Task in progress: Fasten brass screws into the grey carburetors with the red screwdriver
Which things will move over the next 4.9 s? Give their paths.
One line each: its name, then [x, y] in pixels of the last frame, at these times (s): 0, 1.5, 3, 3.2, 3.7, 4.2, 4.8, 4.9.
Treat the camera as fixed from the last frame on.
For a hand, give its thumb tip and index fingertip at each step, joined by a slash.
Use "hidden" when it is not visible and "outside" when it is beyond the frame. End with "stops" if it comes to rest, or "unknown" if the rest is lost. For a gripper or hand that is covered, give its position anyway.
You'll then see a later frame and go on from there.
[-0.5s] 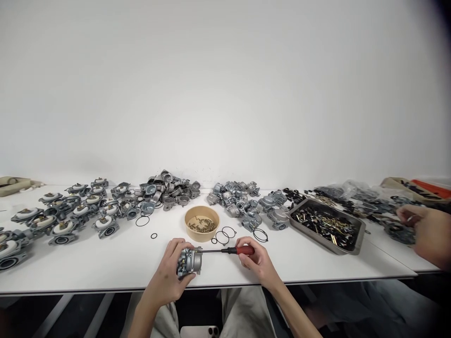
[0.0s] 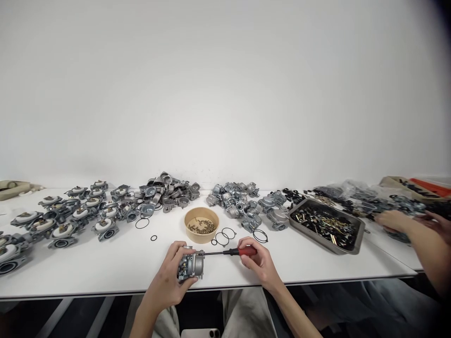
red-handled screwdriver: [234, 252] [230, 255] [230, 255] [230, 256] [230, 257] [216, 250] stops
grey carburetor with cover: [190, 266] [189, 266] [188, 266] [188, 267] [189, 266] [183, 256] [279, 237] [288, 233]
left hand: [190, 275]/[194, 254] [189, 273]/[194, 256] [189, 273]/[194, 256] [189, 273]/[194, 255] [187, 272]/[193, 256] [187, 262]/[182, 246] [196, 258]/[196, 240] [179, 254]/[180, 243]
right hand: [241, 253]/[240, 250] [240, 247]/[237, 254] [237, 250]/[233, 253] [236, 250]/[231, 254] [234, 255]/[230, 256] [218, 257]/[215, 248] [262, 239]/[277, 221] [276, 235]/[288, 220]

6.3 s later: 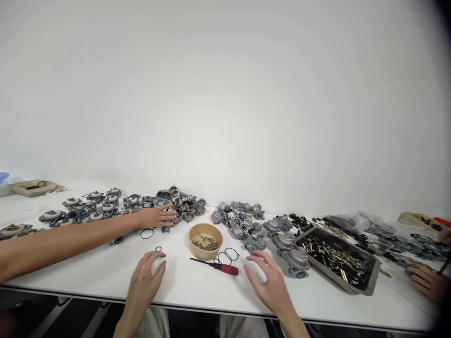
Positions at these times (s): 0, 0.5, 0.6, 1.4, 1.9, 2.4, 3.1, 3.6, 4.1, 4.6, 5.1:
grey carburetor body with white float: [117, 238] [117, 238] [118, 232] [179, 256] [178, 256] [177, 258] [181, 260] stops
grey metal carburetor cover: hidden hidden hidden [197, 214] [188, 216] [200, 212] [186, 238] [182, 248] [184, 254] stops
left hand: [161, 262]/[163, 258] [131, 229]/[120, 223] [130, 231]/[124, 226] [183, 260]/[182, 248] [184, 265]/[183, 246] [178, 254]/[181, 247] [178, 254]/[180, 249] [181, 264]/[175, 243] [183, 265]/[180, 244] stops
right hand: [248, 266]/[246, 259] [226, 277]/[223, 261] [226, 276]/[223, 260] [198, 226]/[197, 220] [186, 219]/[188, 217] [202, 208]/[197, 211] [181, 251]/[185, 229] [179, 258]/[180, 241] [197, 238]/[194, 236] [200, 238]/[201, 236] [197, 242]/[199, 241]

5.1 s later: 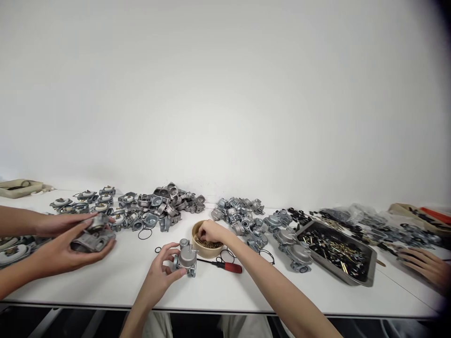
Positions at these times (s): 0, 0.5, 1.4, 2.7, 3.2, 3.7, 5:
grey carburetor body with white float: [185, 263] [185, 263] [186, 263] [186, 266] [186, 266] [187, 267] [187, 275]
left hand: [185, 266]/[179, 246] [184, 266]/[178, 246] [184, 266]/[178, 246] [186, 270]/[189, 250] [185, 273]/[189, 250] [187, 271]/[189, 251] [164, 253]/[171, 237]
right hand: [198, 241]/[200, 239] [199, 240]/[200, 238] [199, 242]/[202, 240] [201, 255]/[197, 257] [201, 254]/[198, 263] [197, 256]/[194, 258] [179, 266]/[180, 272]

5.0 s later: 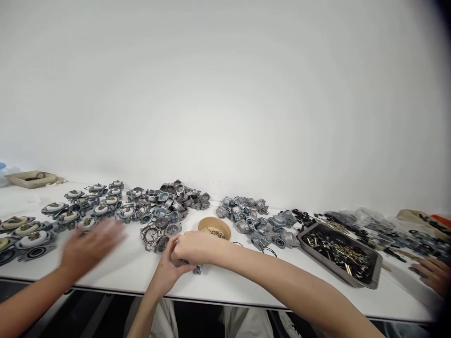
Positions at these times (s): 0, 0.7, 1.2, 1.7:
grey carburetor body with white float: [195, 267] [196, 267] [197, 268] [188, 249]
left hand: [173, 245]/[179, 231] [193, 264]/[188, 255] [137, 246]/[139, 242] [171, 255]/[175, 239]
right hand: [187, 257]/[189, 263] [189, 256]/[187, 263] [188, 259]/[186, 263] [191, 266]/[180, 271]

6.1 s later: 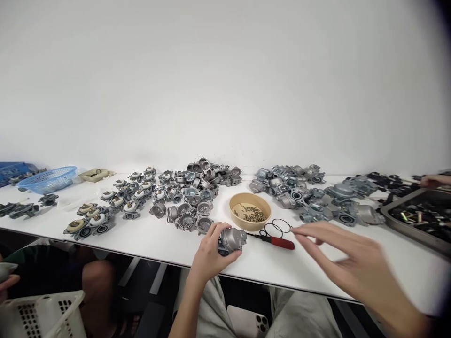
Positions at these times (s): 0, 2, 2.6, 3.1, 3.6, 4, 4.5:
red-handled screwdriver: [267, 238] [286, 253] stops
right hand: [304, 246]/[297, 236] [297, 257]/[296, 252] [295, 256]/[294, 251] [296, 252]/[291, 253] [295, 250]/[294, 253] [298, 246]/[295, 254] [298, 247]/[293, 251]

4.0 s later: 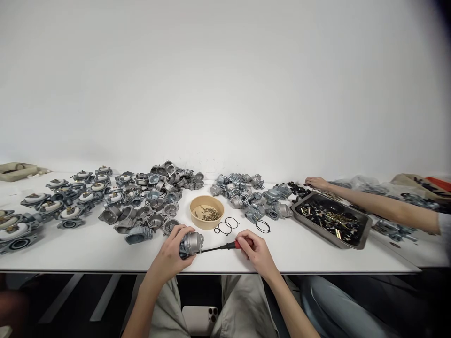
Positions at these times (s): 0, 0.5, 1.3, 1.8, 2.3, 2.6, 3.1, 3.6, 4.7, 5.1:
right hand: [238, 237]/[238, 244] [238, 238]/[236, 242] [237, 240]/[237, 243] [236, 237]/[237, 245] [239, 237]/[234, 238] [238, 243]/[234, 238] [240, 238]/[235, 237] [238, 243]/[234, 238] [238, 247]/[235, 242] [237, 240]/[234, 244]

